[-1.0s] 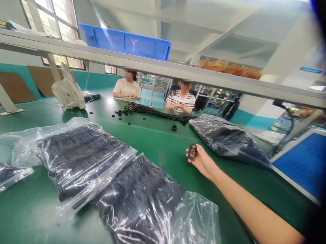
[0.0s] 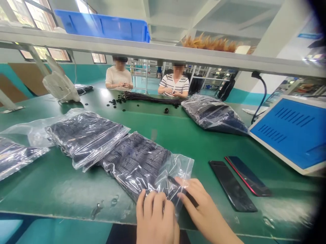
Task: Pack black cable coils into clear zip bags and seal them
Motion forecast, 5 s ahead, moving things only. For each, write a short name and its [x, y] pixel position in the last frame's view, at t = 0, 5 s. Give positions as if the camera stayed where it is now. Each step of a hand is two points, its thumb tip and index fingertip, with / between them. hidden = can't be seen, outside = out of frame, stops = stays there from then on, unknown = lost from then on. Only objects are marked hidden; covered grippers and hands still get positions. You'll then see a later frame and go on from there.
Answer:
black cable coil: [167, 110] [202, 170]
right hand: [180, 193]/[173, 181] [207, 180]/[206, 169]

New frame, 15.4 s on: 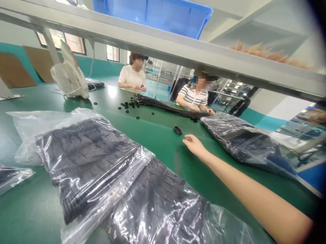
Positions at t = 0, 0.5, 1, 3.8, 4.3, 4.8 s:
clear zip bag of black cable coils: [171, 213] [171, 213] [171, 213] hidden [166, 229] [168, 236]
black cable coil: [177, 131] [191, 137] outside hidden hidden hidden
right hand: [183, 139]/[184, 137] [191, 141]/[194, 136] outside/[313, 242] outside outside/[229, 243] outside/[237, 239]

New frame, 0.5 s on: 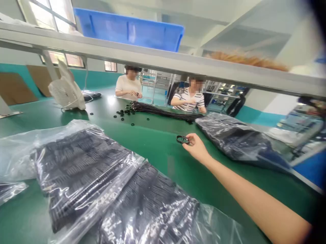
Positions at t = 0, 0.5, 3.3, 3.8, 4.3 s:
clear zip bag of black cable coils: [160, 213] [160, 213] hidden [158, 233] [160, 241]
black cable coil: [183, 140] outside hidden hidden hidden
right hand: [183, 143]/[186, 138] outside/[296, 236] outside outside/[216, 242] outside/[227, 239]

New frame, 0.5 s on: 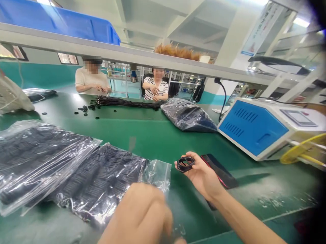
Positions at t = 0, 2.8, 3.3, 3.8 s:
clear zip bag of black cable coils: [112, 184] hidden [117, 188] [120, 193]
right hand: [192, 164]/[188, 155] [158, 197]/[147, 179] [158, 192]/[149, 174] [165, 195]/[159, 173]

